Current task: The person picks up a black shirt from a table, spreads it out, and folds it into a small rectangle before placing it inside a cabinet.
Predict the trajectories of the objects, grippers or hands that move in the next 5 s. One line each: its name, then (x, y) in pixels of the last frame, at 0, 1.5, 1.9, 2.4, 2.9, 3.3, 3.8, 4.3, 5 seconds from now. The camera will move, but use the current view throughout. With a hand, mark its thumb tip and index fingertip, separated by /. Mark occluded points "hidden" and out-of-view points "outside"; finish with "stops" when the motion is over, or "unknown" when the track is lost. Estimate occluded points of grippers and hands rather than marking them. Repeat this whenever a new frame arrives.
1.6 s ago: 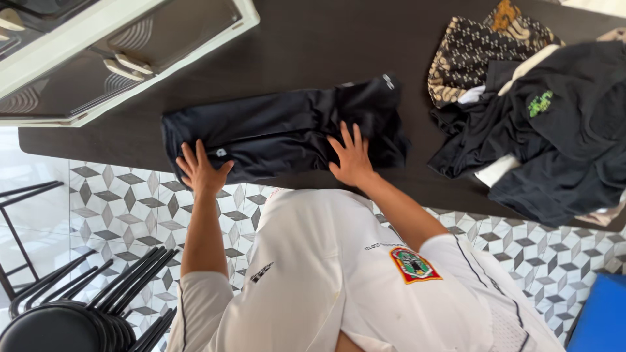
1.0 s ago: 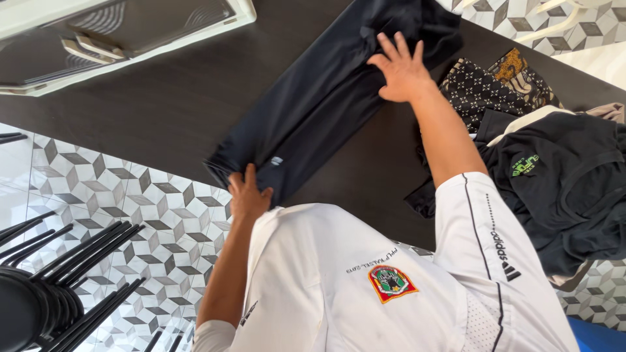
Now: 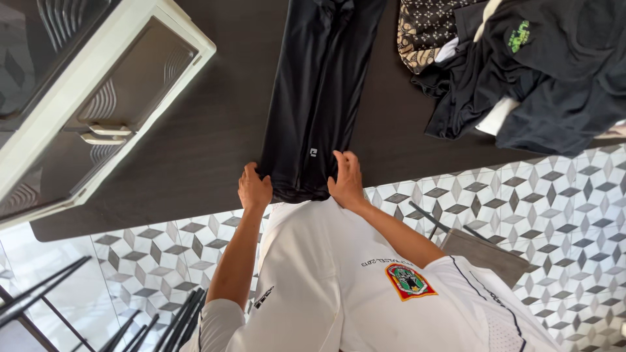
black shirt with round logo: (318, 88) (302, 123) (297, 115) (298, 114) (298, 109) (297, 117) (296, 125) (294, 128) (292, 129)
left hand: (268, 178)/(254, 165) (269, 202)/(276, 192) (267, 179)/(268, 173) (265, 162)/(262, 164) (261, 170)/(254, 166) (259, 174)/(256, 174) (256, 175)/(253, 175) (253, 175)/(253, 175) (252, 180)/(253, 173)
right hand: (332, 178)/(335, 154) (336, 198)/(331, 190) (334, 175)/(331, 170) (338, 160)/(341, 168) (340, 169)/(345, 171) (339, 172)/(338, 178) (341, 172)/(337, 174) (336, 171)/(335, 172) (334, 178)/(333, 171)

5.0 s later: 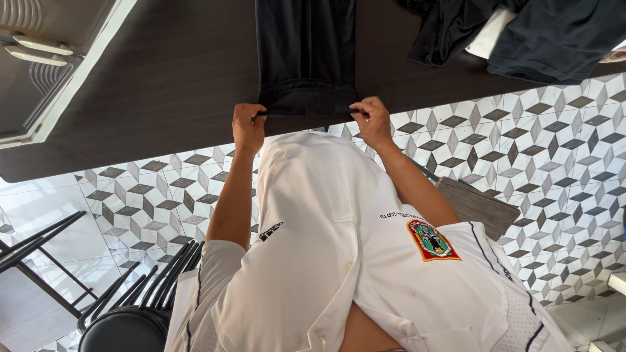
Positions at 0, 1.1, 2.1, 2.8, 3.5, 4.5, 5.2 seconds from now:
black shirt with round logo: (306, 57) (313, 66) (313, 73) (314, 70) (314, 70) (312, 60) (314, 62)
left hand: (263, 117)/(264, 109) (271, 98)/(267, 98) (264, 100)/(262, 102) (265, 109)/(262, 105) (264, 98)/(263, 99) (280, 131)/(277, 110) (293, 138)/(290, 107)
right hand: (352, 115)/(351, 108) (358, 93)/(358, 89) (361, 89)/(361, 93) (365, 102)/(367, 95) (365, 93)/(367, 91) (358, 121)/(359, 108) (347, 130)/(344, 106)

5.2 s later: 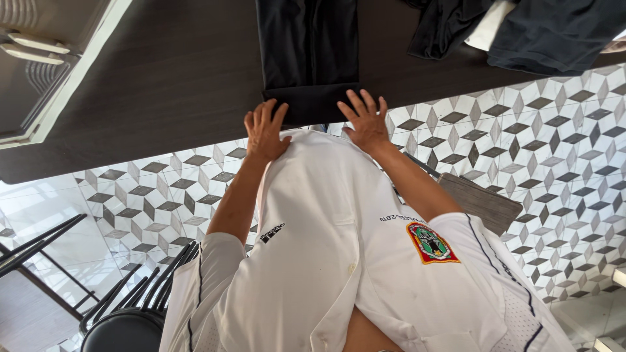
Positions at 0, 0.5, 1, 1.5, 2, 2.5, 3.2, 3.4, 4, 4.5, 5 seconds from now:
black shirt with round logo: (309, 61) (308, 61) (309, 61) (309, 62) (308, 66) (306, 66) (307, 47) (306, 29) (305, 31) (307, 50) (306, 48)
left hand: (289, 139)/(285, 107) (277, 131)/(276, 111) (268, 119)/(273, 116) (271, 87)/(268, 88) (263, 100)/(262, 102) (272, 106)/(258, 97) (305, 116)/(299, 82) (304, 97)/(298, 61) (306, 100)/(298, 61) (273, 90)/(259, 84) (264, 88)/(263, 90)
right hand: (344, 129)/(341, 105) (352, 123)/(343, 99) (352, 120)/(350, 113) (354, 80)/(358, 93) (356, 81)/(356, 91) (354, 88)/(362, 80) (333, 110)/(333, 79) (334, 88)/(334, 56) (338, 89)/(333, 51) (363, 58)/(369, 42) (362, 58)/(365, 57)

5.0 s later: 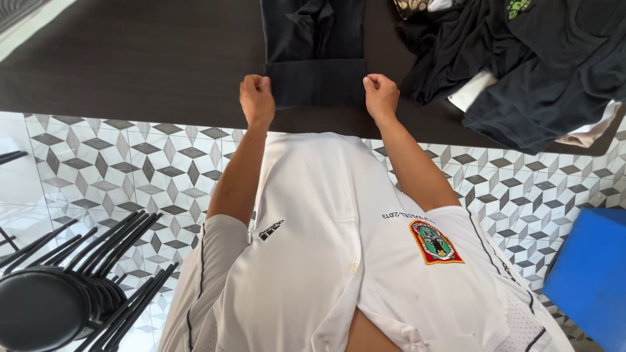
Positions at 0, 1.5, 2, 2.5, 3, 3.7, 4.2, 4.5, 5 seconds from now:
black shirt with round logo: (314, 52) (300, 54) (299, 53) (296, 52) (294, 54) (297, 51) (297, 51) (297, 53) (292, 54)
left hand: (263, 78)/(262, 80) (247, 107)/(246, 104) (245, 108)/(249, 101) (245, 109)/(248, 101) (240, 98)/(241, 93) (249, 67)/(248, 68) (246, 67)/(249, 71) (248, 68)/(249, 74) (290, 107)/(289, 81)
right hand: (364, 76)/(367, 76) (346, 108)/(346, 108) (344, 114)/(341, 103) (340, 111)/(337, 103) (343, 96)/(340, 93) (344, 69)/(343, 70) (351, 66)/(346, 73) (344, 67)/(344, 70) (310, 100)/(311, 79)

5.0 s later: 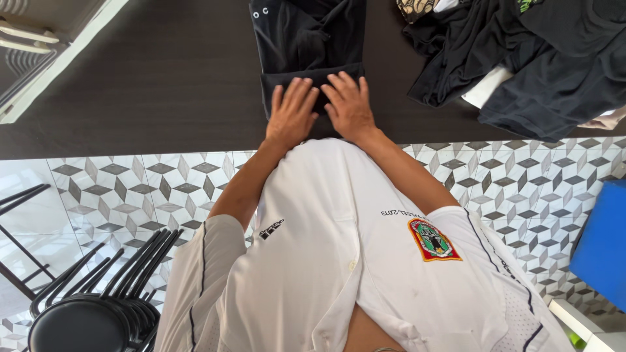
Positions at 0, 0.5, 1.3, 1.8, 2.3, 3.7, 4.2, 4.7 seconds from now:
black shirt with round logo: (310, 59) (315, 58) (315, 54) (313, 63) (312, 74) (313, 45) (313, 40) (315, 47)
left hand: (311, 112)/(309, 86) (321, 122)/(316, 82) (270, 114)/(275, 100) (266, 110)/(269, 101) (266, 83)/(260, 76) (267, 50)/(259, 51) (300, 64)/(291, 38) (311, 80)/(288, 45)
right hand: (330, 102)/(330, 81) (324, 111)/(338, 71) (355, 109)/(356, 99) (360, 105)/(360, 99) (356, 76)/(362, 64) (360, 17)/(363, 19) (337, 40)/(338, 27) (331, 63)/(338, 29)

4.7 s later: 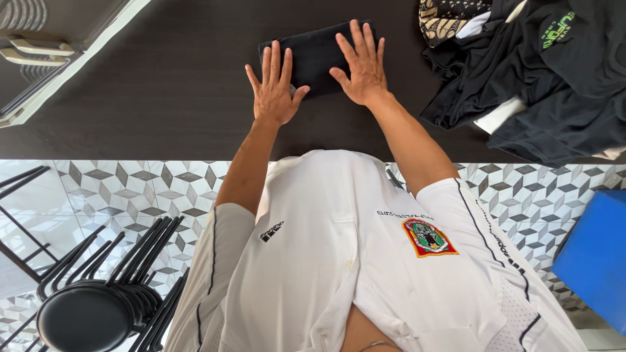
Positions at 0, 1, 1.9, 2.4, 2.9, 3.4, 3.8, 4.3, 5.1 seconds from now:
black shirt with round logo: (316, 57) (325, 61) (327, 82) (347, 67) (312, 79) (226, 86) (192, 91) stops
smoky translucent cabinet door: (20, 83) (20, 83) (20, 83) (20, 83) (20, 83) (20, 83) (20, 83) (43, 66) (83, 110)
smoky translucent cabinet door: (70, 20) (70, 20) (70, 20) (70, 20) (70, 20) (70, 20) (70, 20) outside outside
left hand: (310, 88)/(287, 51) (253, 72)/(245, 61) (312, 124)/(302, 98) (321, 125)/(311, 109) (281, 130)/(275, 116) (208, 117)/(201, 99) (169, 53)/(132, 25) (182, 63)/(159, 46) (139, 146)/(120, 151)
right hand: (331, 71)/(340, 37) (370, 92)/(369, 98) (348, 99)/(361, 72) (358, 78)/(377, 43) (333, 68)/(340, 31) (269, 70)/(271, 33) (179, 41)/outside (201, 54)/(198, 28) outside

